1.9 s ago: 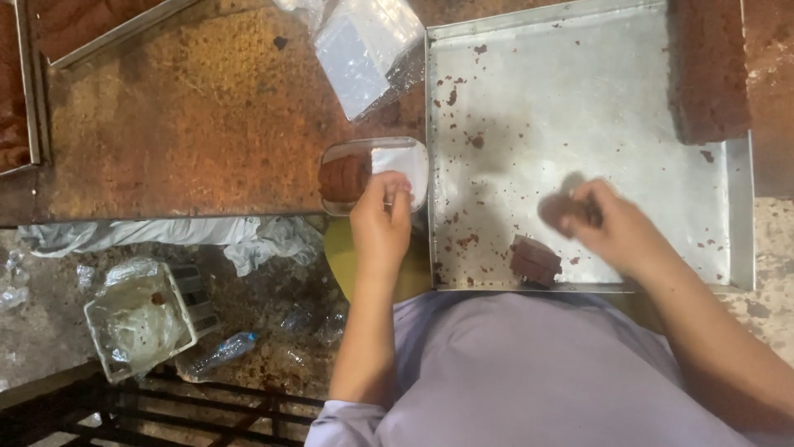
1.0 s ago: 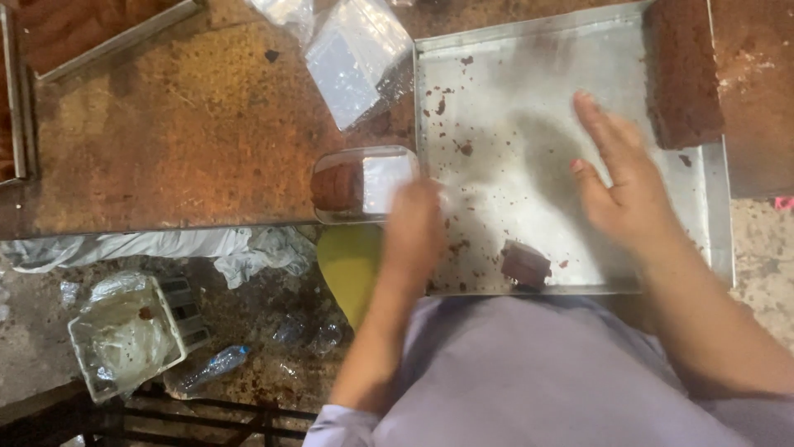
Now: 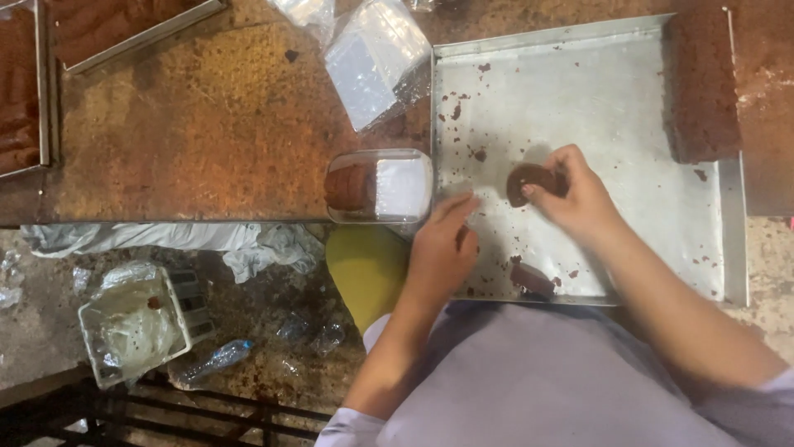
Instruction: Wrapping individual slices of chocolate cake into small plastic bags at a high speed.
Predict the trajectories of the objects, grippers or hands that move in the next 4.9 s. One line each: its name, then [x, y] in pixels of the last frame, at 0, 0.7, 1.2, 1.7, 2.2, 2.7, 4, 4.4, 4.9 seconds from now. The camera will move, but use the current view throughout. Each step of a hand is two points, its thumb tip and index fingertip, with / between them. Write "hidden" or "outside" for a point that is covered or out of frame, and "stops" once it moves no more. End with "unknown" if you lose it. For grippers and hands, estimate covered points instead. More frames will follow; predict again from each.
chocolate cake slice: [532, 278] [532, 278] [538, 198] [509, 203] [535, 252] [535, 252] [545, 263] hidden hidden
chocolate cake slice: hidden hidden hidden hidden hidden hidden hidden [715, 143] [510, 210]
small clear plastic bag: hidden [397, 174] [430, 181] [495, 208] [538, 253] [538, 253] [541, 260] hidden hidden
left hand: [465, 230]/[477, 201] [421, 193]/[427, 189] [437, 205]/[447, 187] [516, 243]/[540, 221] [418, 201]/[413, 207] [498, 227]/[522, 197] [411, 192]/[423, 188] [402, 200]/[408, 169] [505, 224]/[519, 185]
right hand: [519, 199]/[544, 178] [603, 169]/[657, 90] [554, 216]/[561, 186] [539, 236]/[541, 170] [739, 142]/[739, 115] [539, 231]/[565, 184] [567, 265]/[584, 285] [705, 160]/[734, 143] [524, 228]/[533, 223]

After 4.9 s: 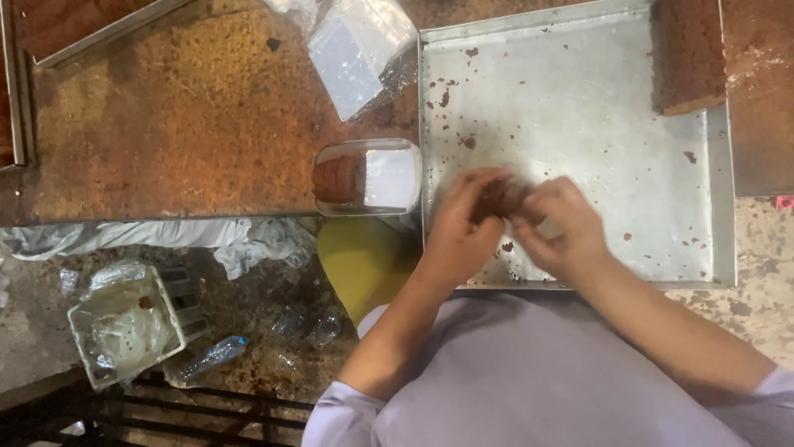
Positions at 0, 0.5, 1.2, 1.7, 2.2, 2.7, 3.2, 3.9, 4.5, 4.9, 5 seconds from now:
sliced chocolate cake roll: [690, 56] [690, 56] [690, 56] [690, 56] [690, 56] [690, 56] [690, 56] [668, 21] [565, 170] [547, 227] [547, 227]
chocolate cake slice: [500, 199] [571, 159] hidden hidden hidden hidden hidden hidden hidden hidden hidden
chocolate cake slice: hidden hidden [506, 181] [499, 198] [532, 204] hidden hidden hidden hidden hidden hidden
chocolate cake slice: hidden hidden hidden hidden hidden hidden [656, 83] [501, 182] stops
chocolate cake slice: hidden hidden hidden hidden hidden hidden hidden hidden hidden [555, 130] [507, 193]
left hand: [495, 214]/[507, 173] [472, 206]/[486, 193] [468, 197]/[479, 182] [497, 219]/[508, 187] [537, 252]/[570, 239] [453, 229]/[465, 211] [444, 231]/[457, 212] [412, 227]/[425, 211] [400, 199]/[409, 200] [429, 212]/[444, 182] [459, 229]/[473, 181]
right hand: [514, 217]/[523, 212] [614, 173]/[596, 155] [523, 201]/[534, 153] [503, 230]/[513, 166] [528, 199]/[519, 176] [721, 93]/[737, 87] [697, 106]/[693, 109] [655, 28]/outside [578, 135]/[571, 125] [565, 170]/[587, 113] [508, 218]/[520, 190]

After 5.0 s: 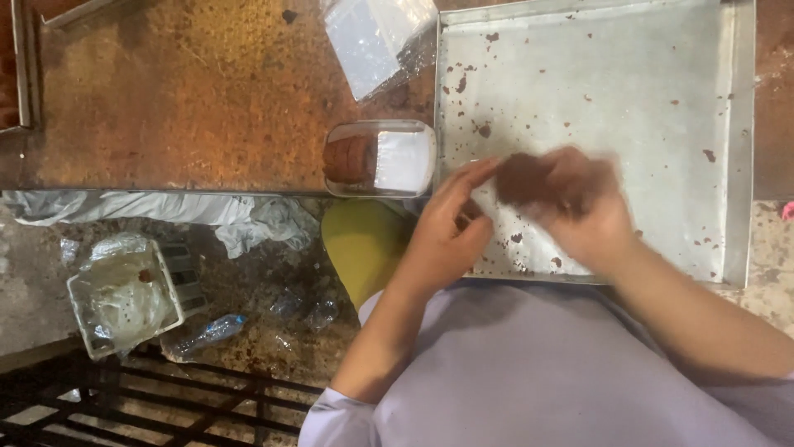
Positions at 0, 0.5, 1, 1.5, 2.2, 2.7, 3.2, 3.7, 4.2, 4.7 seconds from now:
chocolate cake slice: [525, 163] [525, 163] [504, 178] [473, 108] [484, 158] [511, 153] [483, 176] [486, 185] [493, 193] [500, 194]
chocolate cake slice: [524, 180] [548, 207] hidden hidden hidden hidden hidden hidden hidden hidden
small clear plastic bag: hidden hidden [401, 154] [400, 154] [441, 159] [464, 162] [482, 197] [488, 214] [489, 214] [501, 218]
left hand: [473, 214]/[491, 165] [517, 225]/[533, 211] [427, 176]/[427, 169] [404, 174]/[402, 175] [442, 185]/[457, 162] [469, 195]/[483, 168] [485, 207]/[494, 177] [506, 209]/[505, 195] [476, 203]/[481, 156] [511, 205]/[512, 189]
right hand: [522, 205]/[538, 177] [574, 160]/[570, 119] [511, 188]/[509, 170] [530, 135]/[527, 117] [489, 153]/[481, 138] [532, 147]/[529, 135] [512, 187]/[505, 183] [519, 204]/[518, 157] [518, 203]/[514, 190] [514, 204]/[525, 189]

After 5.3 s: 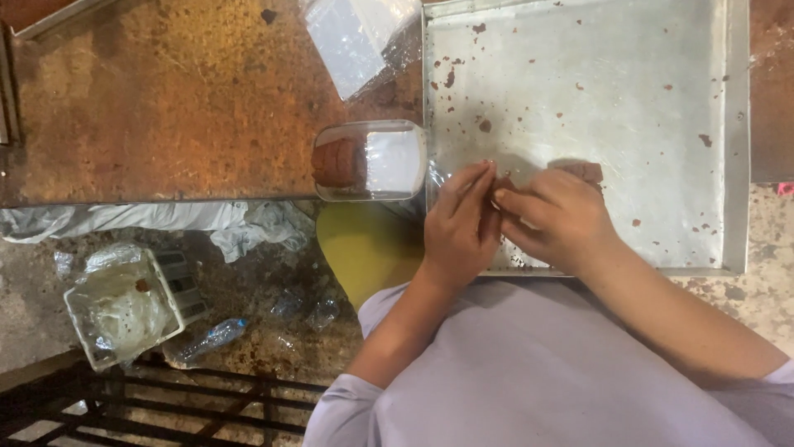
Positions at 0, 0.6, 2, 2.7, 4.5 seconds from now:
chocolate cake slice: [500, 190] [530, 172] hidden hidden hidden
small clear plastic bag: [496, 199] [528, 172] hidden hidden hidden
left hand: [494, 201]/[493, 167] [517, 208]/[533, 175] [511, 217]/[524, 187] [404, 174]/[410, 163] [491, 195]/[503, 156]
right hand: [503, 203]/[501, 193] [531, 189]/[528, 146] [517, 213]/[521, 164] [487, 214]/[493, 181] [513, 213]/[512, 197]

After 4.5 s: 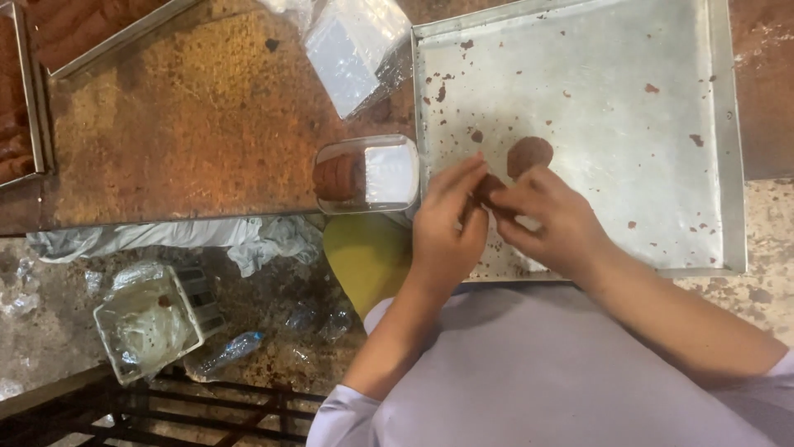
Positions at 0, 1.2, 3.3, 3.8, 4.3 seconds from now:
chocolate cake slice: [530, 156] [468, 190] hidden hidden hidden
left hand: [477, 202]/[486, 165] [454, 205]/[459, 164] [431, 233]/[453, 230] [413, 243]/[435, 236] [358, 217]/[352, 200]
right hand: [500, 220]/[498, 204] [478, 212]/[483, 200] unknown

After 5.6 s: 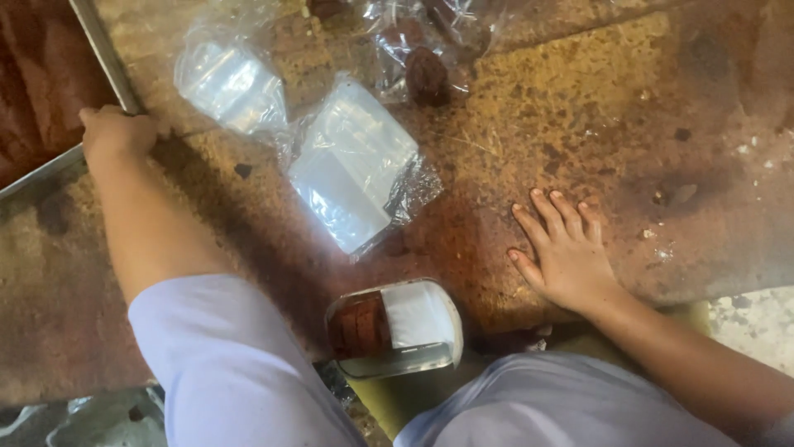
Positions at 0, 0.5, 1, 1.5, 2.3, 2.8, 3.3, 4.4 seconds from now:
metal tray full of chocolate cake rolls: [43, 81] [63, 66] [131, 221] outside outside hidden outside [769, 399]
left hand: [157, 116]/[124, 120] [178, 146]/[165, 158] [153, 309]/[136, 355] outside outside outside outside/[541, 441] [495, 396]/[503, 363]
right hand: [513, 255]/[520, 209] [523, 252]/[533, 207] [544, 271]/[554, 224] [520, 297]/[504, 266] outside/[774, 331] unknown

